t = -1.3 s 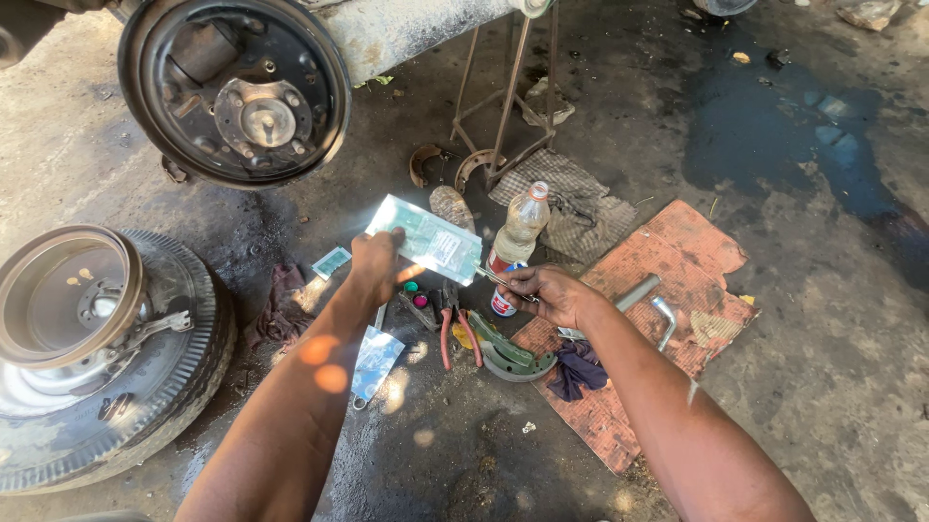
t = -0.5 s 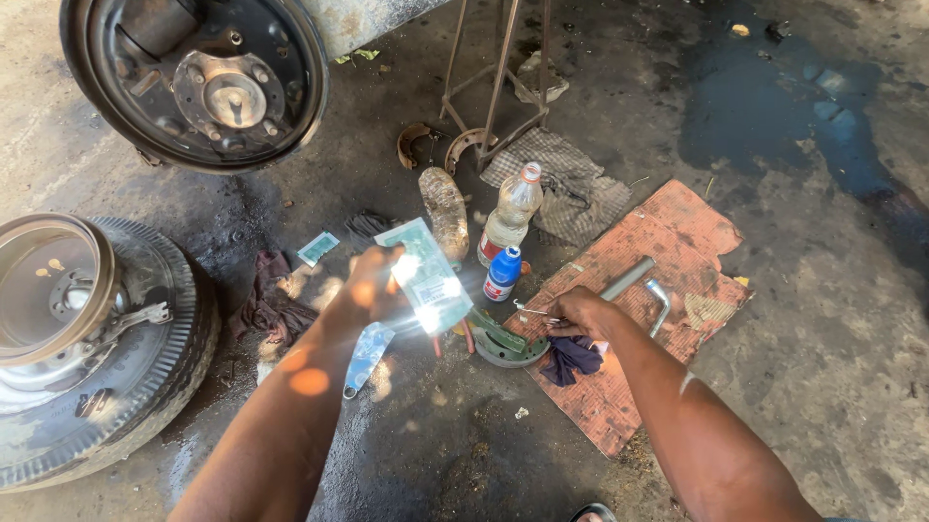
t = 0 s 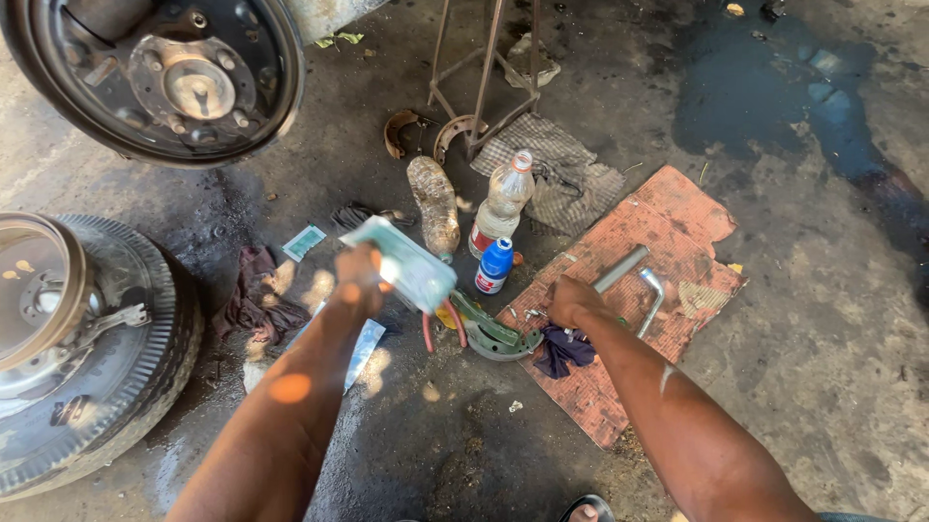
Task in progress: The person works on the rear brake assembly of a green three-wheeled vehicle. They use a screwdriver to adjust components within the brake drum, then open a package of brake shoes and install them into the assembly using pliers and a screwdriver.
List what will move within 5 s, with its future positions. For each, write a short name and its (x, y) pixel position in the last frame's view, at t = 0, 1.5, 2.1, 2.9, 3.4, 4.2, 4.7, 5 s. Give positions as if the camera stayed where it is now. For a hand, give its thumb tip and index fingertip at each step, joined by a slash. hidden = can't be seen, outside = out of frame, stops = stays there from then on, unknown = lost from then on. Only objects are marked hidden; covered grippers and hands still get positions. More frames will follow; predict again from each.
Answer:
clear plastic parts packet: (399, 262) (276, 196) stops
green curved brake shoe: (486, 322) (486, 322) (486, 322) (486, 322) (486, 322) (486, 322) (469, 314) (433, 302)
metal brake adjuster strut: (116, 320) (116, 320) hidden hidden (399, 251) (385, 296) (387, 278) (385, 286)
thin silver return spring: (537, 312) (519, 282) (432, 291) (418, 271) (446, 245) (488, 305) (470, 267) (458, 241)
left hand: (389, 263)/(381, 251) (388, 265)/(385, 273) (152, 317)/(146, 298) (252, 266)/(266, 236) (367, 237)/(384, 225) (370, 282)/(379, 296) (363, 276)/(370, 282) (367, 247)/(374, 253)
right hand: (550, 307)/(552, 300) (536, 318)/(545, 310) (426, 308)/(452, 299) (403, 291)/(428, 279) (433, 273)/(432, 256) (492, 327)/(505, 315) (501, 303)/(498, 297) (479, 278)/(484, 255)

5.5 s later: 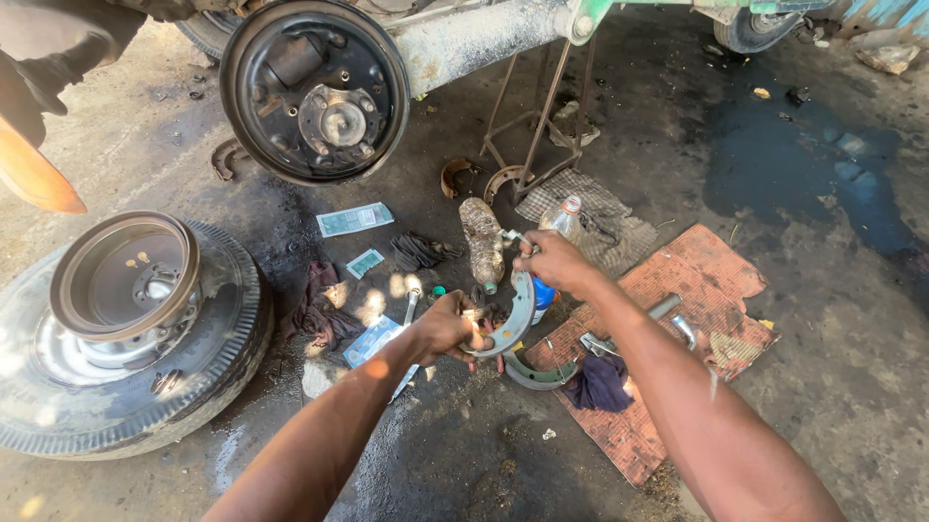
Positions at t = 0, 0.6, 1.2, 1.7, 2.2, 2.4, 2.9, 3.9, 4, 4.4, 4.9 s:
green curved brake shoe: (514, 320) (494, 286) (509, 284) (511, 320) (515, 325) stops
metal brake adjuster strut: (479, 319) (467, 276) (470, 266) (472, 286) (484, 287) (486, 284) (489, 291) (489, 286) stops
thin silver return spring: (515, 236) (526, 242) (529, 241) (521, 236) (488, 248) (483, 258) (488, 278) stops
left hand: (488, 330)/(476, 315) (468, 293)/(456, 281) (461, 275)/(448, 271) (466, 290)/(471, 287) (480, 291)/(475, 292) (483, 293)/(471, 294) (487, 296)/(481, 291) (485, 288)/(480, 290) (485, 285)/(479, 288) (486, 280)/(468, 270) (484, 282)/(459, 266)
right hand: (513, 264)/(530, 261) (503, 278)/(515, 266) (503, 272)/(514, 263) (515, 230)/(502, 233) (483, 254)/(477, 253) (479, 262)/(478, 256) (480, 279)/(479, 267) (480, 274)/(476, 269) (480, 274)/(476, 268) (481, 262)/(476, 264) (482, 267)/(477, 269)

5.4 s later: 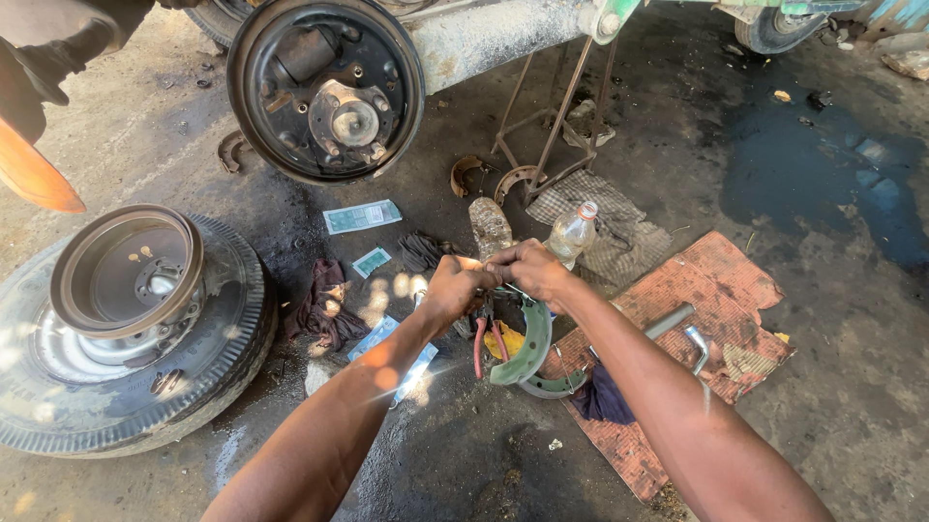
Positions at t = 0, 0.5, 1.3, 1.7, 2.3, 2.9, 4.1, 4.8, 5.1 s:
green curved brake shoe: (536, 338) (541, 334) (564, 306) (640, 310) (694, 339) (703, 358) (658, 342) (623, 321) (606, 309)
green curved brake shoe: (552, 387) (552, 387) (552, 387) (552, 387) (552, 387) (581, 382) (513, 316) (527, 313) (527, 318)
metal brake adjuster strut: (501, 293) (501, 291) (510, 266) (553, 287) (616, 310) (638, 324) (582, 320) (573, 295) (556, 275)
thin silver return spring: (511, 289) (508, 282) (508, 251) (564, 258) (614, 284) (632, 300) (578, 289) (554, 270) (557, 266)
left hand: (498, 278)/(484, 280) (486, 262)/(486, 268) (483, 233)/(493, 249) (534, 246)/(542, 262) (537, 327)/(528, 331) (538, 399)/(544, 390) (502, 277)/(515, 282) (524, 263)/(531, 289) (510, 275)/(527, 291)
right hand: (488, 276)/(481, 268) (491, 270)/(487, 263) (529, 252)/(526, 262) (584, 258)/(579, 270) (640, 286)/(650, 305) (653, 302)/(661, 322) (606, 292)/(603, 302) (581, 272)/(580, 289) (583, 265)/(579, 271)

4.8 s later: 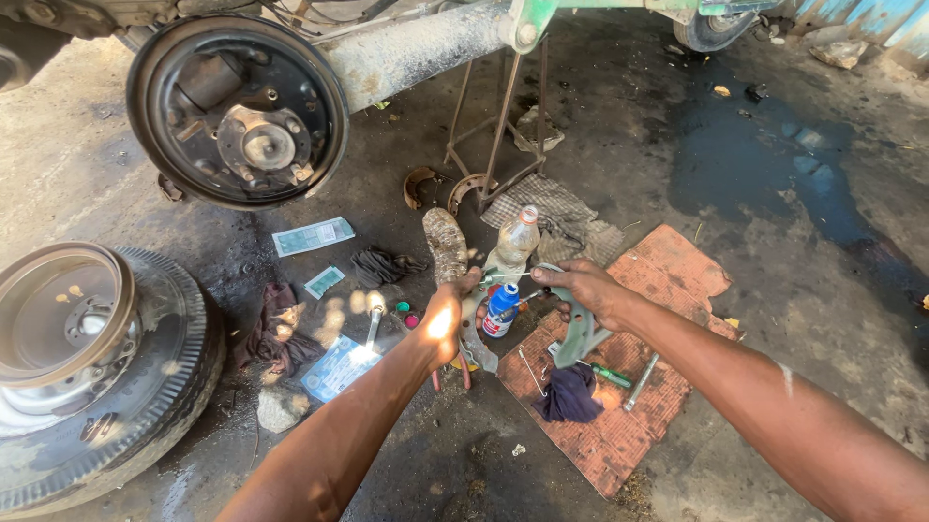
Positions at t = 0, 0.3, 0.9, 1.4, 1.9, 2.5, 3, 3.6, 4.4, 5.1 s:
green curved brake shoe: (579, 319) (562, 309) (561, 316) (562, 317) (565, 311) (530, 324) (514, 319) (512, 315) (540, 345) (538, 331)
green curved brake shoe: (472, 322) (475, 326) (468, 320) (468, 318) (475, 316) (451, 318) (433, 317) (430, 312) (464, 321) (465, 313)
metal brake adjuster strut: (528, 297) (512, 279) (509, 281) (509, 279) (513, 277) (490, 292) (472, 291) (469, 288) (483, 286) (479, 278)
thin silver return spring: (508, 274) (512, 270) (509, 273) (509, 274) (513, 272) (491, 284) (474, 284) (469, 280) hidden hidden
left hand: (477, 270)/(486, 295) (467, 282)/(486, 297) (464, 275)/(480, 285) (468, 268)/(484, 281) (477, 266)/(492, 286) (454, 273)/(464, 291) (437, 274)/(444, 292) (431, 270)/(444, 291) (466, 274)/(474, 287) (463, 266)/(470, 282)
right hand: (533, 274)/(536, 290) (535, 267)/(535, 273) (536, 268)/(530, 279) (539, 264)/(530, 282) (561, 255)/(545, 284) (551, 352)/(539, 343) (561, 384)/(557, 384) (555, 376)/(560, 371) (509, 308)/(499, 299) (505, 300)/(501, 292)

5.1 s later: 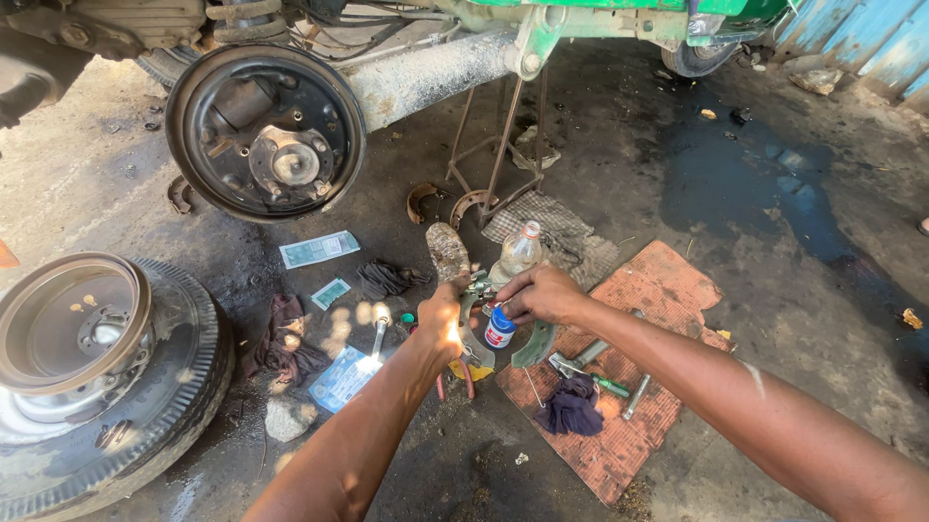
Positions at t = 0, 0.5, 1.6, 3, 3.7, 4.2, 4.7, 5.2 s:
green curved brake shoe: (537, 339) (546, 344) (570, 340) (553, 327) (559, 337) (607, 388) (640, 380) (599, 376)
green curved brake shoe: (467, 322) (474, 328) (483, 339) (457, 340) (460, 348) (519, 398) (510, 383) (509, 352)
metal brake adjuster strut: (480, 289) (485, 286) hidden (492, 291) (508, 325) (560, 373) (591, 360) (558, 347)
thin silver return spring: hidden hidden hidden (497, 283) (505, 293) (558, 347) (584, 339) (557, 326)
left hand: (465, 277)/(472, 292) (475, 275)/(480, 295) (494, 284)/(501, 297) (461, 294)/(471, 295) (477, 294)/(480, 314) (528, 354)/(534, 365) (526, 337)/(522, 359) (537, 342)/(536, 350)
right hand: (506, 309)/(502, 302) (503, 298)/(499, 291) (498, 295)/(534, 277) (519, 282)/(518, 296) (526, 298)/(530, 313) (581, 351)/(577, 358) (616, 343)/(608, 351) (585, 337)/(577, 348)

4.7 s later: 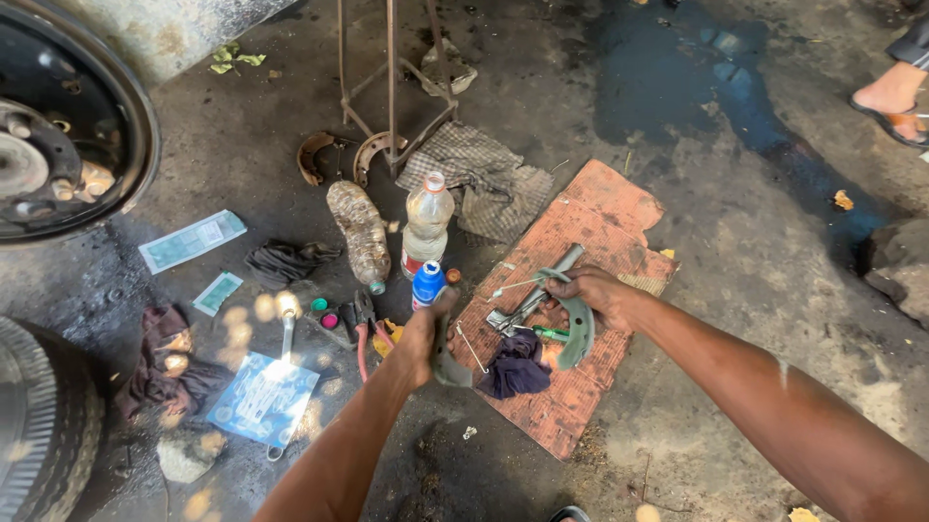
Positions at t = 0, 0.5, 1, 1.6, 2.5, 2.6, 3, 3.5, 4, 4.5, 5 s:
green curved brake shoe: (579, 319) (535, 324) (539, 344) (448, 348) (350, 357) (349, 353) (345, 349) (383, 328) (397, 315) (404, 306) (409, 311)
green curved brake shoe: (443, 348) (433, 319) (445, 321) (352, 314) (229, 344) (229, 344) (229, 340) (263, 318) (280, 306) (286, 302) (288, 300)
metal brake adjuster strut: (525, 306) (487, 302) (496, 309) (407, 310) (298, 331) (297, 327) (291, 322) (321, 296) (338, 285) stops
thin silver return spring: (515, 284) (484, 277) (497, 302) hidden hidden hidden hidden (346, 277) (326, 268) (323, 281) (319, 278)
left hand: (451, 295)/(452, 317) (462, 303)/(463, 309) (474, 302)/(471, 310) (380, 289)/(380, 300) (261, 310)/(263, 318) (257, 310)/(263, 318) (252, 306)/(257, 313) (288, 278)/(294, 293) (298, 271)/(305, 281) (303, 269)/(309, 276) (307, 270)/(317, 275)
right hand: (549, 284)/(543, 292) (515, 285)/(509, 296) (523, 303)/(520, 320) (491, 339)/(476, 325) (406, 356)/(394, 346) (407, 356)/(391, 341) (403, 357)/(404, 356) (350, 284)/(352, 274) (317, 271)/(321, 253) (323, 273)/(317, 264) (324, 274)/(315, 264)

